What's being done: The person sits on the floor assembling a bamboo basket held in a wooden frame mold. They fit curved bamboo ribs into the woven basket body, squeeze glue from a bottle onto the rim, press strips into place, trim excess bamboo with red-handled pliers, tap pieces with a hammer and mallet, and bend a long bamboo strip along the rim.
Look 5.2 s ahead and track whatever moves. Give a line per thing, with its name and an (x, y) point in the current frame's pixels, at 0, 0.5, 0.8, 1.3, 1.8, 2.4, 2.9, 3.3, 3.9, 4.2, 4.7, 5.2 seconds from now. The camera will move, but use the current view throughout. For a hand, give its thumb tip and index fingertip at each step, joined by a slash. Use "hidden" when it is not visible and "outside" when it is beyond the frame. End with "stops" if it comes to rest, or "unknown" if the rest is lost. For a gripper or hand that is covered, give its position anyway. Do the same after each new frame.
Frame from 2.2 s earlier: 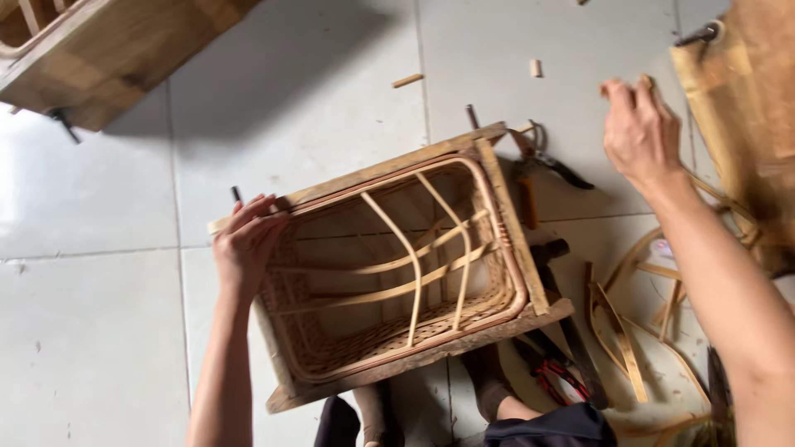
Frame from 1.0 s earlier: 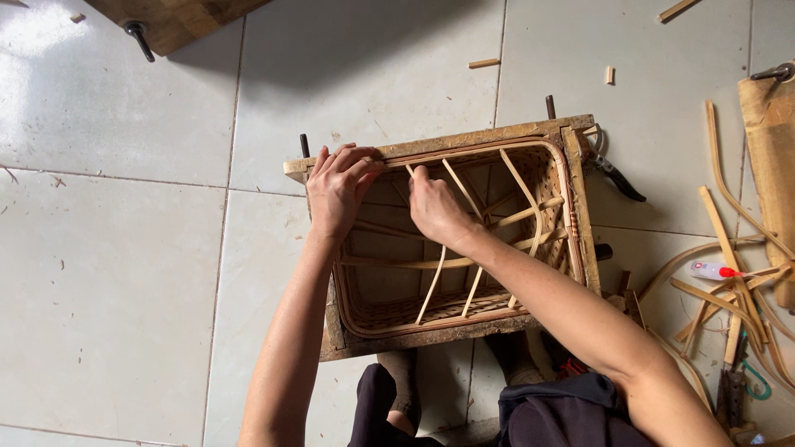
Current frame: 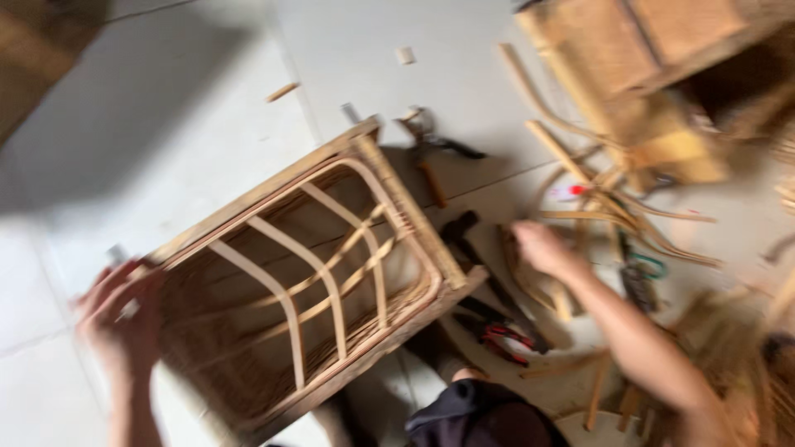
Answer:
curved bamboo rib: (547, 281) (216, 316) (229, 311) (245, 299) (278, 281) (249, 292) stops
dark hammer: (491, 281) (491, 281) (491, 281) (491, 281) (491, 281) (480, 251) (471, 226) (448, 168) (219, 224) (200, 230) (187, 248) (196, 234)
left hand: (153, 284)/(155, 276) (180, 246)/(176, 242) (191, 236)/(188, 234) (193, 233)/(191, 232) (190, 236)/(188, 235) (191, 261)/(200, 239) (150, 278)/(116, 260) (170, 264)/(130, 252) (193, 271)/(167, 252) (186, 272)/(167, 254) (182, 269)/(172, 256) (183, 271)/(175, 258)
right hand: (504, 228)/(507, 223) (226, 199)/(217, 208) (210, 228)/(210, 231) (200, 224)/(203, 232) (224, 232)/(232, 239) (358, 210)/(342, 193) (480, 246)/(469, 222) (443, 183)/(430, 174) (251, 225)/(213, 200) (234, 232)/(192, 210) (209, 245)/(172, 227) (221, 232)/(186, 210)

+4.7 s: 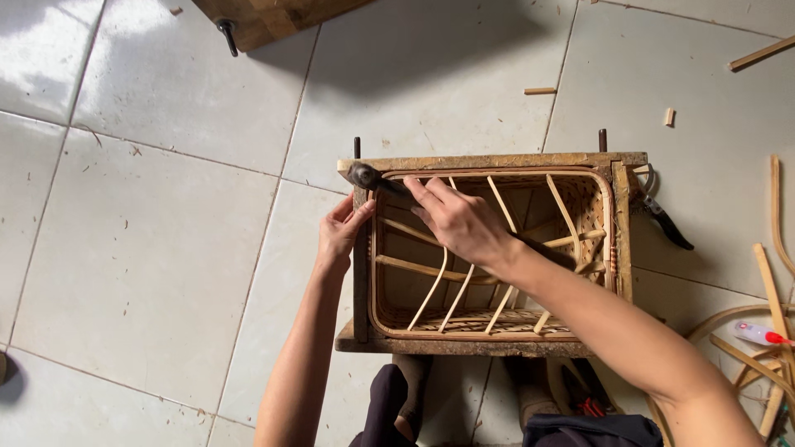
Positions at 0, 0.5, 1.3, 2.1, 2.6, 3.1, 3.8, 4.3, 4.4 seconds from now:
dark hammer: (429, 202) (442, 196) (711, 295) outside outside stops
red-handled pliers: (586, 400) (586, 400) (586, 400) (586, 400) (586, 400) (590, 429) (673, 395) (433, 223) (432, 223)
left hand: (370, 205)/(362, 190) (369, 207)/(362, 192) (377, 315)/(355, 254) (332, 289)/(318, 255) (299, 225)/(292, 195) (317, 220)/(317, 209) (369, 206)/(357, 185) (386, 199)/(371, 181) (389, 199)/(373, 181)
right hand: (418, 204)/(406, 176) (429, 198)/(420, 168) (681, 298)/(684, 287) (623, 420)/(638, 413) (608, 330)/(611, 314) (558, 443)/(584, 418) (638, 394)/(612, 351) (434, 243)/(446, 241) (441, 241)/(452, 238)

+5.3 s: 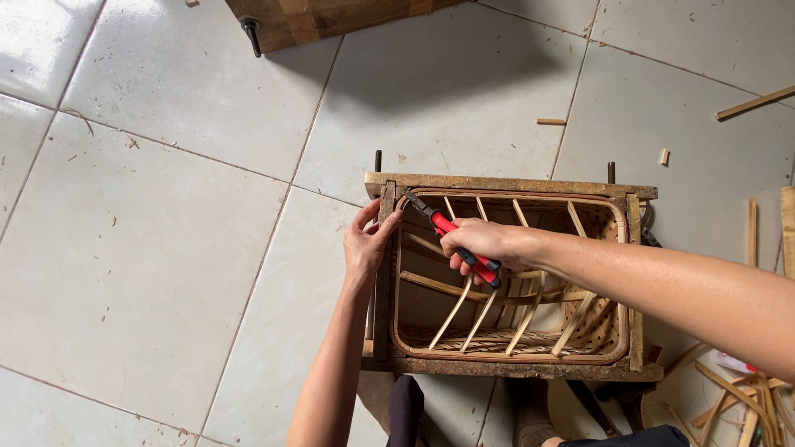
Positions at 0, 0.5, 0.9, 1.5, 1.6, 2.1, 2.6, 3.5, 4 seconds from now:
red-handled pliers: (450, 233) (449, 230) (542, 316) (623, 293) (636, 291) (687, 444) outside (657, 420) outside
left hand: (398, 215)/(380, 200) (396, 217)/(378, 202) (389, 218)/(343, 188) (503, 211)/(524, 208) (498, 213)/(523, 209) (514, 350)/(551, 341) (520, 397)/(542, 359) (491, 346)/(522, 319) (657, 346)/(690, 334)
right hand: (447, 250)/(454, 246) (448, 248)/(454, 246) (529, 321)/(498, 304) (596, 290)/(557, 285) (606, 297)/(570, 294) outside/(611, 446) outside/(583, 434) (612, 438)/(610, 407) (692, 357)/(681, 321)

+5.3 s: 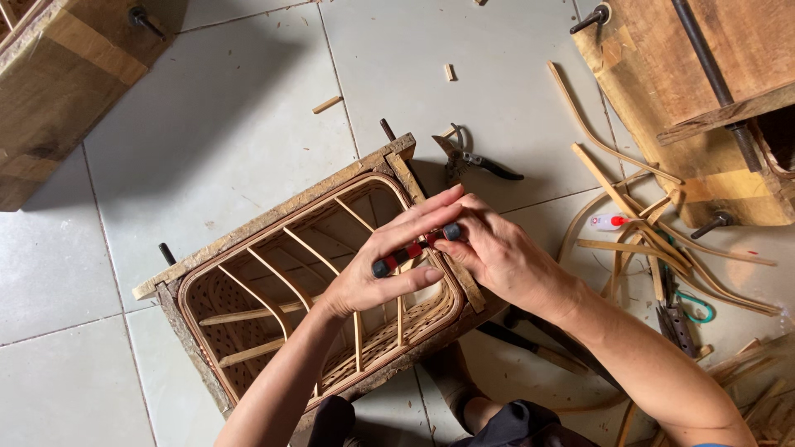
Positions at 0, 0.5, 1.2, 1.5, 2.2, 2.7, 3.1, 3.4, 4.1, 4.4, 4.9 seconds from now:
red-handled pliers: (416, 248) (420, 248) (461, 248) (457, 246) (447, 258) (447, 265) (446, 266) (447, 265) (446, 258) stops
glue bottle with red cap: (607, 222) (607, 222) (607, 222) (607, 222) (477, 303) (464, 296) (464, 296) (474, 306) (482, 312) (483, 316) (489, 325)
left hand: (438, 282)/(454, 206) (443, 263)/(463, 191) (431, 288)/(472, 223) (434, 279)/(470, 228) (429, 269)/(457, 216) (414, 274)/(445, 225) (413, 275)/(444, 224) (417, 272)/(448, 222) (426, 266)/(457, 212) (429, 264)/(458, 210) (434, 263)/(463, 211)
right hand: (438, 246)/(449, 217) (442, 244)/(457, 214) (705, 211)/(701, 205) (591, 237)/(623, 220) (459, 308)/(473, 280) (446, 303)/(459, 274) (452, 302)/(460, 280) (462, 306)/(468, 286) (467, 314)/(480, 290) (471, 319)/(484, 295) (478, 330)/(492, 303)

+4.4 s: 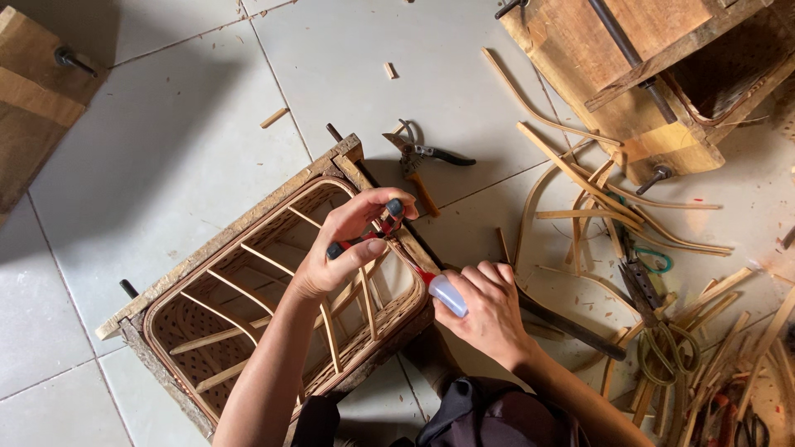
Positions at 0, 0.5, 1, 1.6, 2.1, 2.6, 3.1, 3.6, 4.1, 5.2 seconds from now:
red-handled pliers: (373, 232) (369, 232) (373, 225) (370, 226) (433, 193) (506, 168) stops
glue bottle with red cap: (445, 293) (454, 301) (493, 274) (482, 217) (482, 216) (483, 214) (483, 214) (462, 201) (409, 204) (415, 216)
left hand: (379, 250)/(403, 195) (383, 248)/(406, 195) (383, 240)/(411, 188) (381, 247)/(418, 190) (440, 189)/(455, 124) (213, 330)/(180, 298) (210, 417)/(187, 407) (224, 414)/(204, 401) (226, 411)/(209, 396) (227, 411)/(208, 395)
right hand: (439, 300)/(447, 275) (447, 309)/(457, 281) (480, 283)/(489, 266) (461, 216)/(470, 199) (433, 239)/(467, 171) (507, 187)/(522, 155) (479, 221)/(473, 187) (453, 217)/(457, 188) (404, 214)/(413, 187) (408, 224)/(417, 199)

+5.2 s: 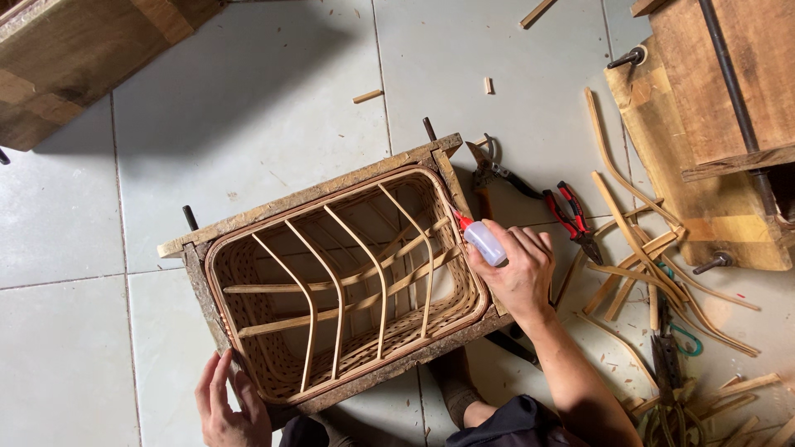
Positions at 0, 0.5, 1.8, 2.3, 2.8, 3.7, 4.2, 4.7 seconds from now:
glue bottle with red cap: (482, 241) (487, 249) (515, 305) (516, 317) (500, 334) (505, 324) (486, 331) (445, 335)
right hand: (472, 246)/(488, 225) (477, 253)/(493, 233) (502, 308)/(519, 287) (505, 321)/(521, 300) (507, 348)/(499, 315) (517, 327)/(501, 306) (492, 342)/(480, 316) (459, 336)/(437, 320)

